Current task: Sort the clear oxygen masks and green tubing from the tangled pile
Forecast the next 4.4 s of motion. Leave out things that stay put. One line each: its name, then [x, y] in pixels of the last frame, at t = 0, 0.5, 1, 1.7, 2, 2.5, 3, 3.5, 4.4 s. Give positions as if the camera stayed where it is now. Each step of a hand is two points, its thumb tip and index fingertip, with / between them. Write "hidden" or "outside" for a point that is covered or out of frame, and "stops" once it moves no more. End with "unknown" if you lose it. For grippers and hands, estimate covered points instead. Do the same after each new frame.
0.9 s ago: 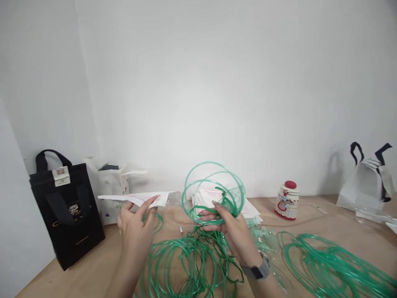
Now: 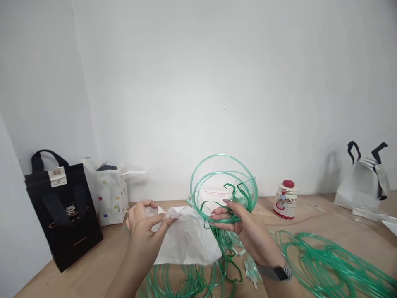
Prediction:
white and clear packaging pouch: [185, 238] [179, 251] [179, 253] [167, 253] [170, 253] [169, 255] [165, 257] stops
oxygen mask with coiled green tubing: [224, 190] [245, 191] [222, 194] [216, 227] [213, 204] [219, 202] [194, 212] [194, 212] [198, 207]
left hand: [175, 215]/[171, 223] [172, 212]/[172, 222] [172, 210]/[174, 219] [162, 206]/[163, 213] [164, 208]/[168, 212] [169, 214]/[170, 225] [165, 206]/[167, 222] [166, 206]/[163, 228] [158, 208]/[159, 226]
right hand: [224, 200]/[222, 204] [236, 195]/[231, 200] [218, 203]/[210, 210] [209, 211]/[201, 219] [211, 207]/[206, 212] [216, 202]/[217, 207] [198, 223]/[195, 229] [198, 225]/[190, 217] [205, 206]/[199, 217]

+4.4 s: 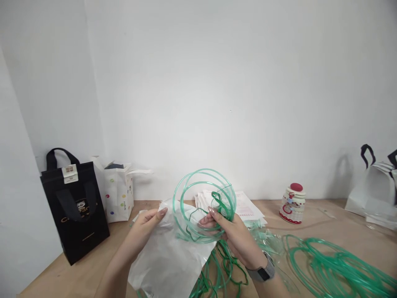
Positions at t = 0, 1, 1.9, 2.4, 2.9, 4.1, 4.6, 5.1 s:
white and clear packaging pouch: [170, 257] [172, 262] [179, 264] [173, 264] [181, 264] [185, 259] [182, 251] [172, 264]
oxygen mask with coiled green tubing: [205, 207] [198, 219] [201, 226] [193, 226] [189, 234] [191, 255] [183, 250] [179, 268]
left hand: [165, 207]/[166, 225] [177, 213]/[178, 228] [183, 216]/[183, 230] [171, 206]/[178, 222] [179, 209]/[180, 228] [181, 213]/[175, 235] [168, 208]/[169, 226] [188, 224]/[191, 243]
right hand: [211, 207]/[205, 217] [206, 233]/[207, 231] [218, 239]/[208, 243] [208, 219]/[202, 210] [209, 240]/[210, 259] [217, 234]/[199, 227] [212, 233]/[200, 233] [199, 248]/[191, 262]

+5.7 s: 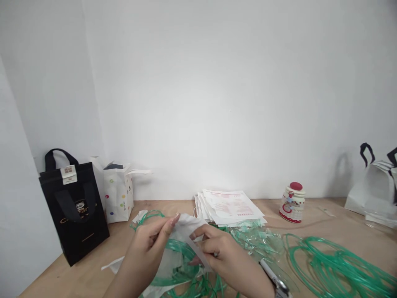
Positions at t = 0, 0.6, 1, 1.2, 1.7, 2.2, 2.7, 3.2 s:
white and clear packaging pouch: [174, 258] [180, 247] [179, 242] [178, 240] [183, 248] [190, 246] [186, 247] [187, 238]
oxygen mask with coiled green tubing: [175, 262] [177, 260] [178, 253] [176, 253] [179, 261] [190, 248] [185, 251] [184, 248]
left hand: [175, 221]/[178, 238] [165, 209]/[166, 223] [156, 201]/[161, 210] [158, 203]/[161, 221] [171, 210]/[170, 230] [150, 201]/[160, 193] [164, 202]/[169, 202] [176, 219]/[177, 240]
right hand: [200, 254]/[190, 268] [227, 219]/[214, 213] [213, 226]/[209, 209] [209, 232]/[209, 241] [199, 268]/[204, 257] [204, 227]/[193, 224] [213, 214]/[225, 185] [202, 241]/[198, 231]

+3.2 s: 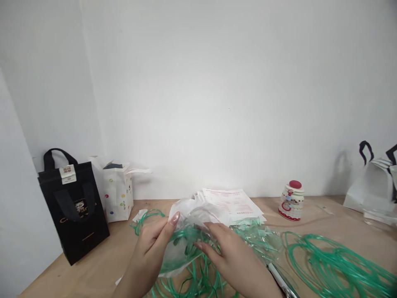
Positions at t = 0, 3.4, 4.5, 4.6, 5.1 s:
white and clear packaging pouch: [186, 236] [162, 206] stops
clear oxygen mask: hidden hidden [222, 215] [223, 219] [192, 212]
left hand: [175, 218]/[176, 238] [202, 230]/[197, 220] [191, 217]/[190, 212] [201, 222]/[194, 206] [202, 213]/[193, 220]
right hand: [202, 240]/[198, 229] [207, 262]/[205, 258] [226, 209]/[230, 205] [231, 213]/[234, 205] [224, 217]/[224, 216]

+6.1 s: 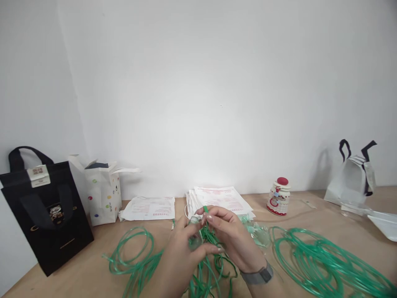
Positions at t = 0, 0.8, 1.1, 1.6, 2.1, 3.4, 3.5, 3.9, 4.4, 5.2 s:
clear oxygen mask: [195, 238] hidden hidden [130, 218] [182, 224] [189, 238] stops
green elastic strap: [204, 223] [188, 216] [177, 214] [213, 216] [234, 225] hidden hidden hidden hidden hidden
left hand: [215, 242]/[211, 232] [149, 219]/[151, 229] [132, 219]/[136, 227] [146, 211]/[148, 208] [181, 227]/[177, 218] [188, 222]/[194, 231] [189, 221]/[194, 231] [187, 223]/[194, 232] [189, 224]/[197, 233] [189, 222]/[190, 236]
right hand: [207, 214]/[207, 221] [234, 191]/[226, 193] [224, 196]/[221, 203] [253, 187]/[251, 188] [241, 193]/[230, 191] [196, 233]/[195, 246] [198, 234]/[199, 250] [196, 232]/[194, 248] [196, 234]/[199, 254] [196, 230]/[202, 252]

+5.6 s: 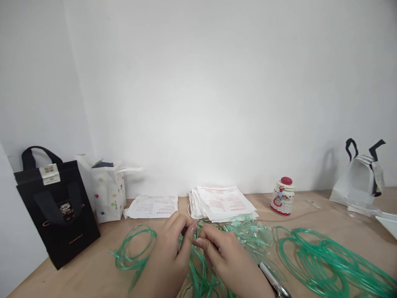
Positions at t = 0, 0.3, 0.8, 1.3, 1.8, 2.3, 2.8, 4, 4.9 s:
clear oxygen mask: [194, 241] [192, 239] [193, 241] [196, 242] [202, 245] [198, 244] [195, 259] [139, 205] [128, 208]
green elastic strap: [199, 228] [197, 229] [198, 229] [201, 229] [220, 258] [221, 262] [217, 269] [193, 214] [179, 232]
left hand: [194, 224]/[196, 240] [193, 220]/[195, 235] [193, 221]/[196, 235] [193, 219]/[189, 194] [197, 216]/[181, 195] [191, 217]/[178, 196] [189, 223]/[183, 200] [130, 201]/[133, 190] [120, 204]/[121, 196]
right hand: [200, 236]/[207, 254] [199, 232]/[205, 252] [199, 234]/[201, 250] [201, 230]/[207, 246] [201, 226]/[203, 233] [195, 225]/[197, 228] [192, 240]/[200, 243] [218, 227]/[227, 236] [221, 224]/[224, 239]

